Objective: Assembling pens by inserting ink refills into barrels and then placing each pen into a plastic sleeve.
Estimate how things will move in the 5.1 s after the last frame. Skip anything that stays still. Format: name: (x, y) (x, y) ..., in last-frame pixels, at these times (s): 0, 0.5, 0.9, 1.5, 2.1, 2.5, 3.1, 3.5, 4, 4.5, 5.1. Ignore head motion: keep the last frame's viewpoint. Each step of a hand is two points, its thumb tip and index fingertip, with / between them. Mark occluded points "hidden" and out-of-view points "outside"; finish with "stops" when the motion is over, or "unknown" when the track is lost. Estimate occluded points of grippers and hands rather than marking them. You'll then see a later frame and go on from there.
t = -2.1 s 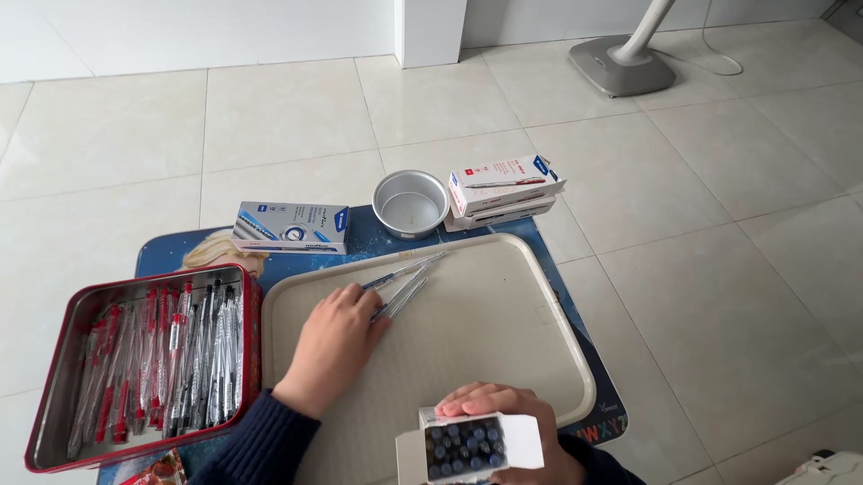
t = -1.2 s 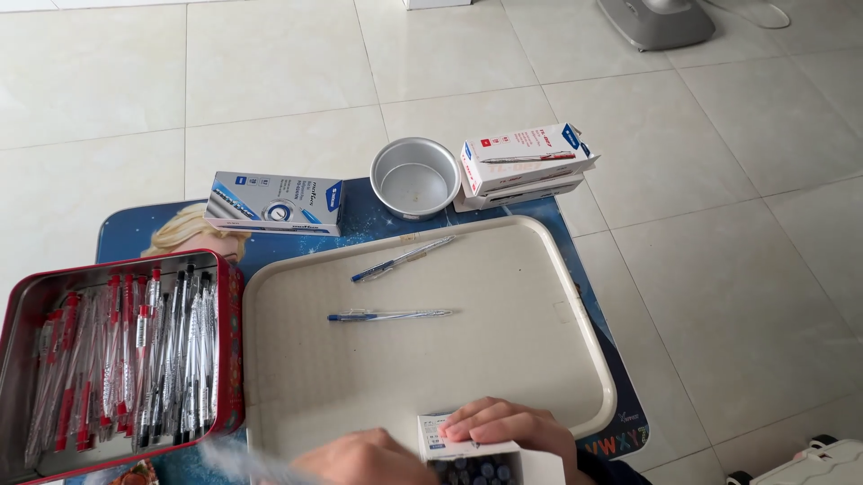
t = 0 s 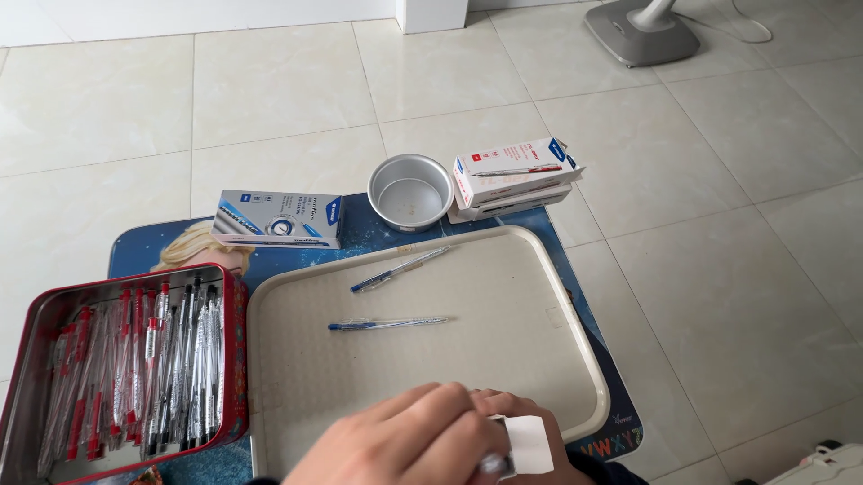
white cardboard pen box: (510, 447) (502, 446) (457, 451) (477, 447) hidden hidden (508, 458) (469, 447) (486, 448) (503, 438) (499, 440)
blue ballpoint pen: (390, 323) (390, 323) (390, 323) (398, 323) (472, 446) hidden hidden hidden hidden hidden hidden
blue ballpoint pen: (401, 269) (401, 269) (401, 269) (401, 269) (401, 269) (401, 269) (401, 269) (398, 265) (423, 394) (509, 481) hidden
left hand: (493, 444)/(491, 446) (477, 430)/(451, 448) (368, 354)/(366, 356) (340, 342)/(363, 342) (536, 462)/(531, 436) (575, 440)/(566, 436) (483, 403)/(508, 378) (373, 305)/(366, 288) (442, 458)/(444, 439) (481, 457)/(521, 406) outside/(529, 438)
right hand: (484, 439)/(474, 424) (524, 445)/(495, 424) (530, 478)/(465, 422) (512, 472)/(481, 414) unknown

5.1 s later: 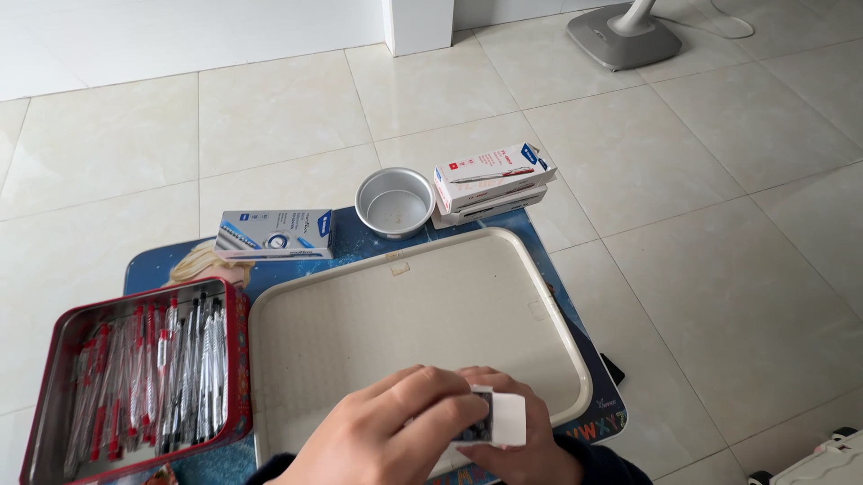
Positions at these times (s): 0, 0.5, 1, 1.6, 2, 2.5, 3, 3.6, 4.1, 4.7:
white cardboard pen box: (483, 418) (487, 431) (396, 446) (396, 421) (343, 378) (272, 209) (258, 224) (194, 250) stops
left hand: (474, 439)/(490, 395) outside/(386, 452) outside/(371, 459) (406, 442)/(408, 404) (364, 395)/(321, 348) (41, 416)/(38, 407) outside (76, 419)/(53, 400) (234, 387)/(217, 401) (306, 399)/(306, 397)
right hand: (467, 442)/(466, 390) (531, 424)/(574, 359) (419, 469)/(430, 442) (410, 410)/(423, 364) (367, 367)/(332, 347) (317, 170)/(321, 177) (288, 270)/(285, 196) (248, 277)/(210, 218) (267, 309)/(253, 212) (403, 378)/(381, 355)

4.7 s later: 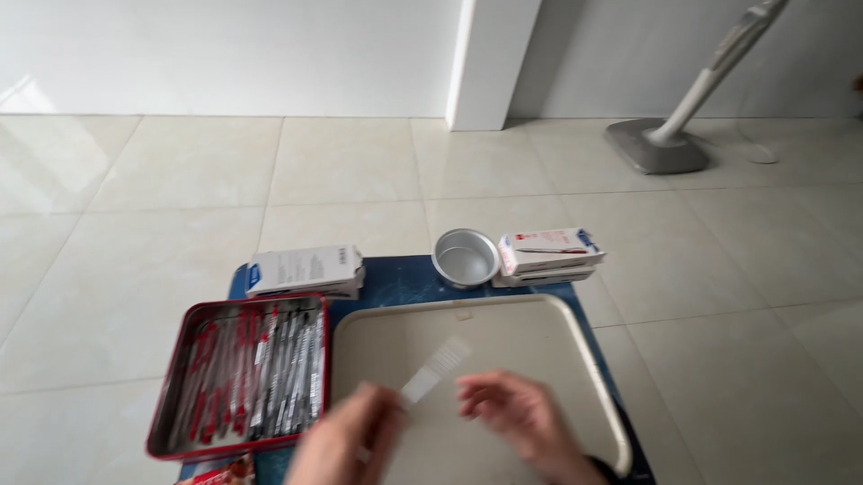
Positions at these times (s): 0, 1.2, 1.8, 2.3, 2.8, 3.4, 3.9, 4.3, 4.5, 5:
clear pen barrel: (431, 373) (502, 389) (490, 399) (478, 408) (541, 374) (548, 327) (551, 301) (563, 334) (577, 388) (592, 387)
black pen plunger: hidden (423, 406) (368, 348) (358, 337) stops
thin ink refill: hidden hidden hidden (437, 416) (431, 419) (443, 441) (421, 470) outside (406, 484) outside
left hand: (388, 413)/(386, 412) (407, 418)/(403, 423) (365, 401)/(376, 372) (439, 453)/(428, 415) (414, 440)/(415, 428) (426, 449)/(425, 440) unknown
right hand: (484, 407)/(462, 385) (497, 392)/(484, 394) (471, 403)/(461, 408) (458, 409)/(450, 410) (520, 379)/(502, 380) (470, 421)/(466, 418) (547, 311)/(558, 326) (571, 355)/(575, 366) (579, 404)/(584, 414) (591, 400)/(609, 397)

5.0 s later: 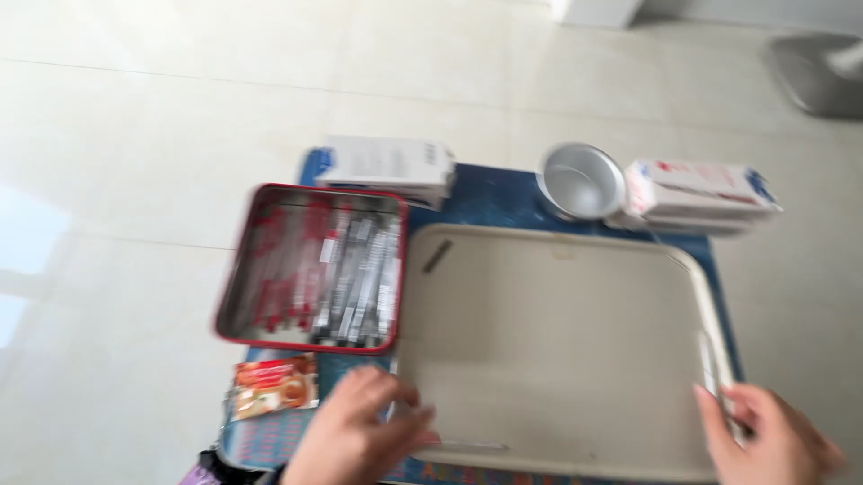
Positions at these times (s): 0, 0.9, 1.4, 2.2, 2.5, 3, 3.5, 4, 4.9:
clear pen barrel: (711, 377) (747, 405) stops
clear pen barrel: hidden (608, 421) (672, 429) (670, 411) (674, 400) (751, 425) (800, 483) (716, 380) (748, 409)
black pen plunger: hidden (482, 416) (516, 418) (511, 417) (508, 402) (455, 266) (446, 267) stops
thin ink refill: hidden hidden hidden hidden (535, 398) (537, 406) (526, 427) (471, 426) (471, 438)
left hand: (427, 429)/(424, 411) (483, 410)/(479, 401) (513, 432)/(515, 418) (497, 416)/(490, 433) (480, 405)/(480, 427) (440, 317)/(455, 304) (492, 432)/(510, 435) (442, 416)/(440, 422) (369, 300)/(343, 308)
right hand: (706, 391)/(732, 394) (553, 427)/(530, 385) (573, 417)/(557, 406) (577, 395)/(565, 394) (592, 387)/(584, 386) (585, 397)/(579, 402) (593, 428)/(575, 410) (661, 400)/(670, 365) (603, 408)/(618, 371)

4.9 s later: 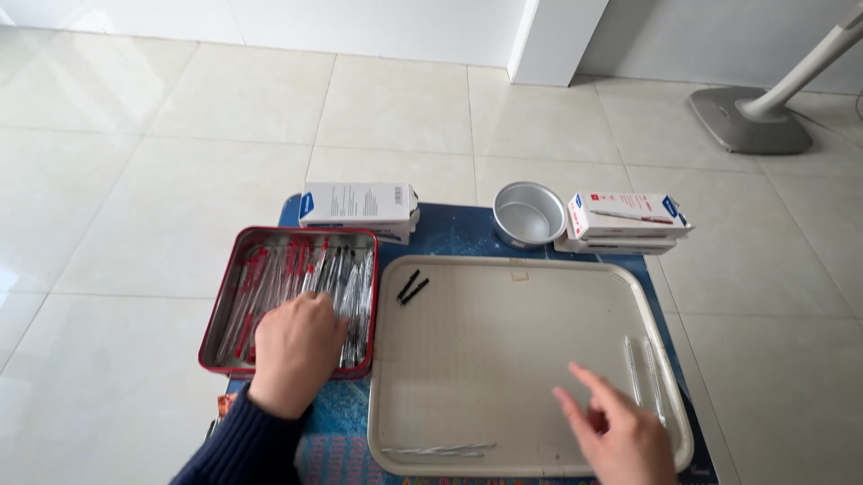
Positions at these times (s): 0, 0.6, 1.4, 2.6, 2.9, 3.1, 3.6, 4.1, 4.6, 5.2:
clear pen barrel: hidden (562, 400) (607, 389) (646, 387) (656, 375) (640, 380) (617, 372) (651, 373) stops
black pen plunger: hidden hidden (486, 430) (419, 288) stops
thin ink refill: hidden hidden hidden (509, 400) (467, 392) (453, 414) (457, 442) (444, 446) (444, 446) hidden
clear pen barrel: hidden hidden hidden hidden hidden hidden hidden hidden (335, 289) (529, 414)
left hand: (346, 322)/(322, 330) (479, 446)/(485, 409) (484, 432)/(475, 429) (490, 397)/(498, 384) (441, 408)/(450, 392) (423, 417)/(434, 404) (426, 445)/(434, 447) (340, 318)/(327, 318) (335, 310)/(322, 323) (491, 420)/(487, 393)
right hand: (560, 403)/(571, 369) (506, 429)/(486, 388) (530, 428)/(523, 419) (544, 397)/(534, 399) (595, 389)/(585, 398) (607, 396)/(628, 423) (599, 396)/(617, 393) (500, 405)/(504, 408) (508, 387)/(509, 398) (532, 425)/(506, 385)

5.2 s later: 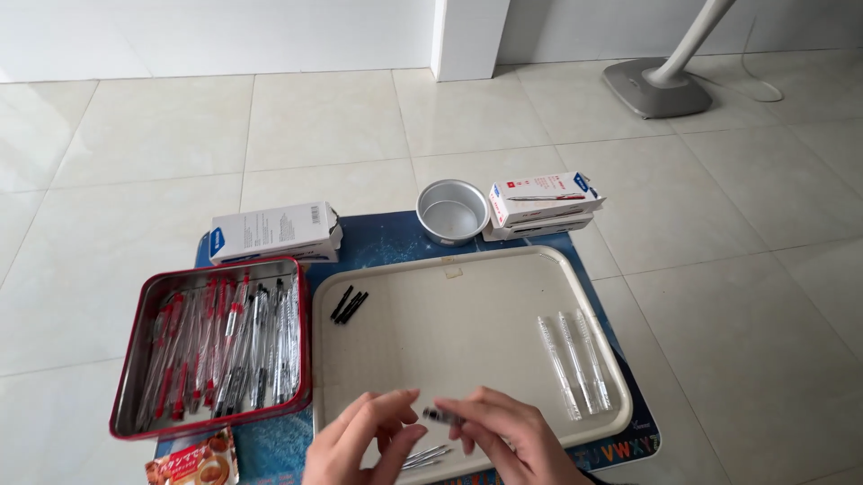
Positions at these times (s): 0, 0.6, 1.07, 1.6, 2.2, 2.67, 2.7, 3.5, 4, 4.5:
clear pen barrel: (456, 419) (435, 435) (462, 408) (502, 385) (515, 386) (540, 351) (543, 352) (545, 382) stops
black pen plunger: (434, 414) (411, 439) (364, 374) (366, 314) stops
thin ink refill: hidden hidden (430, 407) (433, 392) (398, 431) (411, 453) (410, 455) (403, 461) stops
clear pen barrel: hidden hidden hidden hidden hidden hidden hidden (278, 331) (299, 330) (474, 414)
left hand: (427, 431)/(420, 405) (398, 434)/(387, 452) (345, 394)/(350, 385) (413, 403)/(425, 366) (364, 444)/(370, 435) (383, 467)/(385, 460) (385, 468)/(384, 462) (277, 367)/(262, 382) (306, 391)/(295, 396) (423, 458)/(423, 450)
right hand: (467, 427)/(437, 392) (449, 452)/(428, 414) (471, 422)/(452, 390) (478, 390)/(458, 388) (516, 386)/(524, 379) (540, 358)/(551, 344) (542, 357)/(552, 343) (482, 390)/(483, 379) (452, 421)/(442, 397) (474, 408)/(471, 416)

